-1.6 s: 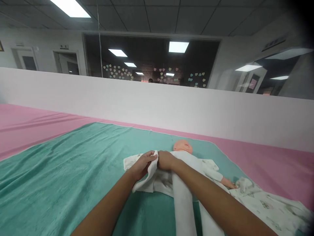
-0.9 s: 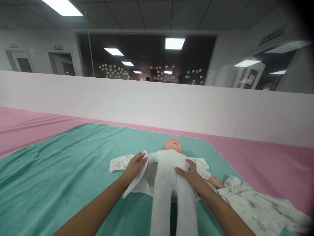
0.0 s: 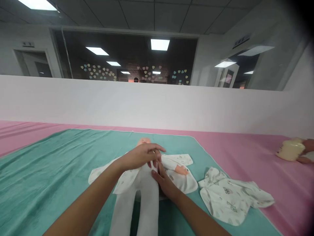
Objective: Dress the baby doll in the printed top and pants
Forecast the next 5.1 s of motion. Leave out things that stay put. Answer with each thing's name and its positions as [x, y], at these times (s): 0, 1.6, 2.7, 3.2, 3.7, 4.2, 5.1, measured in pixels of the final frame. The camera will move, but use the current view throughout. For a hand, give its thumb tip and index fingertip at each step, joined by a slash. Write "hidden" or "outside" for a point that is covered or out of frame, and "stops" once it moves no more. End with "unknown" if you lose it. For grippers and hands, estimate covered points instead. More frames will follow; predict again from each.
baby doll with white cloth body: [143, 177] [142, 166] [142, 179] stops
white printed baby top: [135, 172] [163, 171] [142, 168] [143, 166] [143, 170] [139, 169] [145, 164]
left hand: [161, 156]/[166, 154] [166, 161]/[165, 152] [122, 184]/[122, 177] [141, 178]/[140, 184] [137, 160]/[137, 156] [130, 166]/[125, 164] [129, 164]/[127, 162]
right hand: [154, 170]/[155, 156] [181, 150]/[175, 148] [163, 176]/[162, 181] [154, 183]/[152, 167] [154, 157]/[150, 153] [146, 141]/[145, 142] [179, 171]/[180, 168]

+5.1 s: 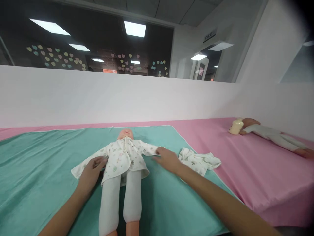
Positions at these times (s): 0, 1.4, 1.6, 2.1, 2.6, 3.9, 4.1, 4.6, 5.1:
white printed baby pants: [199, 161] [163, 197] [154, 192] outside [134, 235] [133, 183] [144, 181] [148, 185] [129, 193]
left hand: [107, 158]/[106, 158] [159, 228]/[156, 193] outside/[159, 199] unknown

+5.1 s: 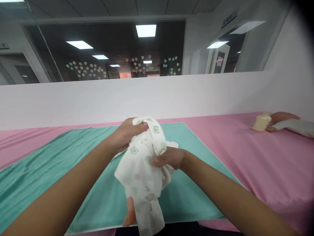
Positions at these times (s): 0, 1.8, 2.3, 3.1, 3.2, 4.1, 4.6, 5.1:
white printed baby pants: [145, 170] [140, 234] [142, 218] [140, 177] [141, 170] [145, 175] [142, 175] [139, 178]
left hand: [150, 130]/[152, 133] [138, 216]/[150, 204] [144, 206]/[146, 190] [128, 155]/[129, 157] [128, 148]/[127, 152] [137, 162]/[139, 159] [135, 156]/[135, 161] [135, 155]/[137, 159]
right hand: [156, 158]/[139, 157] [151, 205]/[155, 208] [152, 200]/[148, 193] [165, 181]/[159, 176] [164, 176]/[156, 171] [142, 152]/[143, 153] [144, 158]/[142, 157] [139, 173]/[138, 170]

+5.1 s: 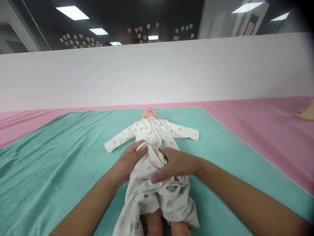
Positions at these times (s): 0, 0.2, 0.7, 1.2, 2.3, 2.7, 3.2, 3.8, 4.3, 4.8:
white printed baby pants: [156, 187] [159, 184] [161, 186] [162, 189] [161, 185] [159, 186] [161, 186] [160, 184] [167, 184] [171, 191]
left hand: [147, 147]/[150, 154] [153, 159]/[157, 158] [158, 173]/[161, 150] [153, 158]/[158, 149] [147, 151]/[158, 151] [148, 151]/[156, 155] [154, 184]/[165, 160] [150, 162]/[161, 152] [154, 171]/[158, 155] [151, 159]/[158, 149]
right hand: [156, 179]/[153, 171] [159, 150]/[152, 148] [161, 159]/[153, 152] [157, 173]/[148, 162] [156, 180]/[148, 167] [161, 189]/[147, 172] [165, 170]/[152, 166] [158, 175]/[147, 156] [161, 161]/[153, 152] [159, 184]/[152, 171]

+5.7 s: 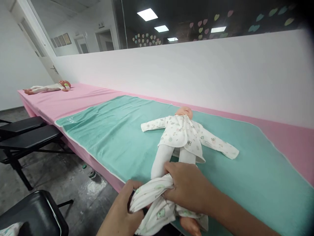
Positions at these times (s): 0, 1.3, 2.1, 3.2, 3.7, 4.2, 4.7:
white printed baby top: [183, 133] [183, 133] [183, 133] [186, 127] [192, 131] [172, 125] [172, 125]
white printed baby pants: [159, 203] [169, 189] [173, 193] [166, 171] [166, 171] [170, 177] [169, 178]
left hand: [140, 209]/[147, 192] [155, 181]/[158, 178] [146, 172]/[147, 172] [150, 119]/[155, 112] [167, 126]/[172, 124] [171, 127]/[175, 127] [171, 127]/[175, 127]
right hand: [168, 190]/[172, 182] [168, 197]/[165, 185] [180, 164]/[178, 169] [194, 142]/[192, 142] [219, 143]/[219, 140] [184, 165]/[185, 170] [181, 186]/[178, 178]

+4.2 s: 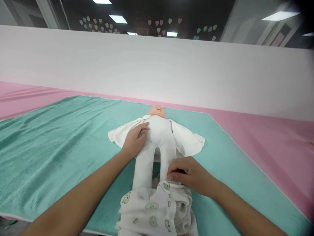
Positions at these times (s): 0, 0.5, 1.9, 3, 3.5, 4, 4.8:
white printed baby pants: [157, 210] [157, 214] [166, 191] [161, 191] [158, 188] [159, 193] [159, 181]
left hand: [146, 132]/[150, 130] [146, 132]/[150, 130] [165, 163]/[160, 162] [153, 149]/[146, 149] [141, 134]/[141, 134] [154, 143]/[156, 139] [151, 133]/[147, 136]
right hand: [168, 176]/[170, 180] [171, 207]/[164, 196] [165, 139]/[163, 136] [168, 143]/[172, 144] [172, 144]/[172, 134] [165, 149]/[163, 146] [177, 146]/[173, 135]

